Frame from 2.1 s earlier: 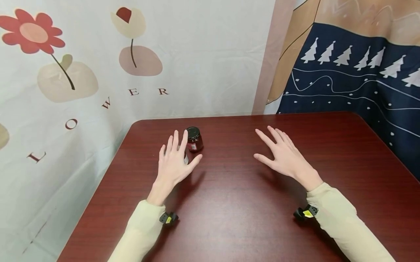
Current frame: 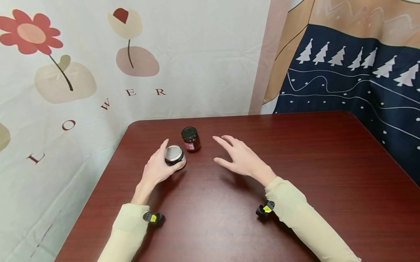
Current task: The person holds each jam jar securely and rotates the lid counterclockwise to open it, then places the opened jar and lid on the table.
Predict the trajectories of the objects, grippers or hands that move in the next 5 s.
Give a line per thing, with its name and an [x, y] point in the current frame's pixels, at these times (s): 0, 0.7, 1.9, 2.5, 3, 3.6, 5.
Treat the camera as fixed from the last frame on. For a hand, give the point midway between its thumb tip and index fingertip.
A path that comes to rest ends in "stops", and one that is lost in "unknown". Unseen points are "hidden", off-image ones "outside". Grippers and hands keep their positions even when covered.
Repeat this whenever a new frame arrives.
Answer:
glass jam jar with blue label: [176, 159] [178, 162] [179, 164] [179, 164] [179, 164] [185, 160] [214, 152]
silver jar lid: [173, 153] [176, 155] [179, 157] [179, 159] [180, 158] [185, 153] [214, 145]
left hand: [169, 150] [170, 154] [177, 161] [178, 164] [179, 165] [184, 160] [212, 152]
right hand: [208, 149] [190, 155] [172, 155] [172, 158] [173, 159] [179, 154] [206, 147]

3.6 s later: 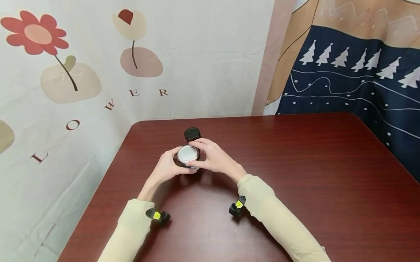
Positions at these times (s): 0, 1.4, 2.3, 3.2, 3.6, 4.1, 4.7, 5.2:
glass jam jar with blue label: [188, 160] [217, 152] [237, 148] [240, 155] [240, 159] [242, 163] [243, 158] [243, 152]
silver jar lid: [188, 154] [217, 146] [238, 142] [244, 148] [244, 154] [246, 158] [246, 151] [247, 145]
left hand: [187, 161] [215, 153] [236, 152] [243, 159] [243, 166] [244, 172] [243, 161] [244, 154]
right hand: [182, 154] [209, 148] [223, 144] [230, 148] [229, 155] [228, 160] [229, 155] [231, 146]

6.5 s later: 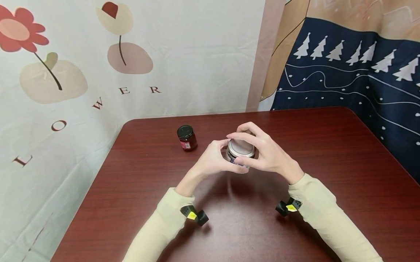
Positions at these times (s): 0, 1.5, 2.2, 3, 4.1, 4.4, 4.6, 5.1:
glass jam jar with blue label: [239, 154] [238, 152] [239, 153] [235, 147] [230, 137] [229, 136] stops
silver jar lid: [241, 147] [243, 145] [244, 145] [252, 136] [254, 127] stops
left hand: [240, 159] [241, 155] [241, 157] [236, 150] [230, 139] [230, 137] stops
right hand: [226, 149] [231, 147] [232, 147] [241, 135] [247, 128] stops

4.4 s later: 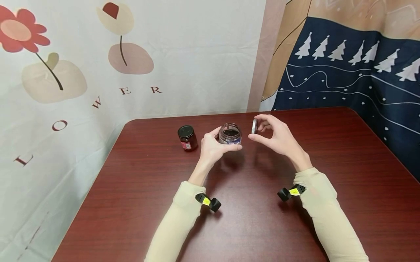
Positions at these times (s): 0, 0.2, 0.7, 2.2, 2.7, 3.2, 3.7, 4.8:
silver jar lid: [255, 127] [254, 126] [253, 129] [254, 139] stops
right hand: [247, 129] [247, 128] [245, 130] [249, 139] [252, 139] [254, 139] stops

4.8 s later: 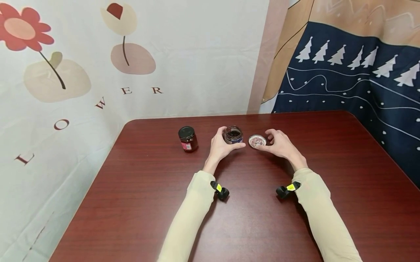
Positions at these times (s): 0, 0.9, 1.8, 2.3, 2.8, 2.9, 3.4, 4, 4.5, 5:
left hand: [230, 135] [226, 130] [218, 129] [209, 129] [201, 131] [199, 131] [190, 131] [184, 132] [181, 135] [178, 137]
right hand: [256, 140] [259, 126] [248, 123] [236, 125] [226, 126] [224, 126] [217, 125] [204, 127] [194, 131] [185, 134]

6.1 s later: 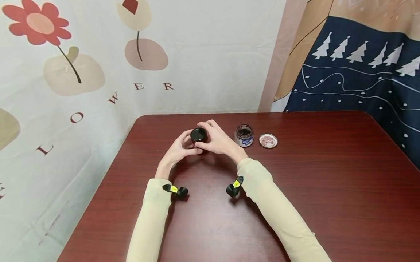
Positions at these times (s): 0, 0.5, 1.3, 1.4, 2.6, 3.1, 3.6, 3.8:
red jam jar with black lid: [199, 139] [199, 141] [200, 143] [200, 142] [214, 138] [221, 136] [228, 139] [230, 139]
left hand: [193, 141] [197, 144] [199, 147] [200, 147] [211, 144] [218, 144] [225, 146] [227, 147]
right hand: [191, 134] [190, 137] [189, 140] [189, 139] [203, 134] [210, 133] [217, 136] [220, 136]

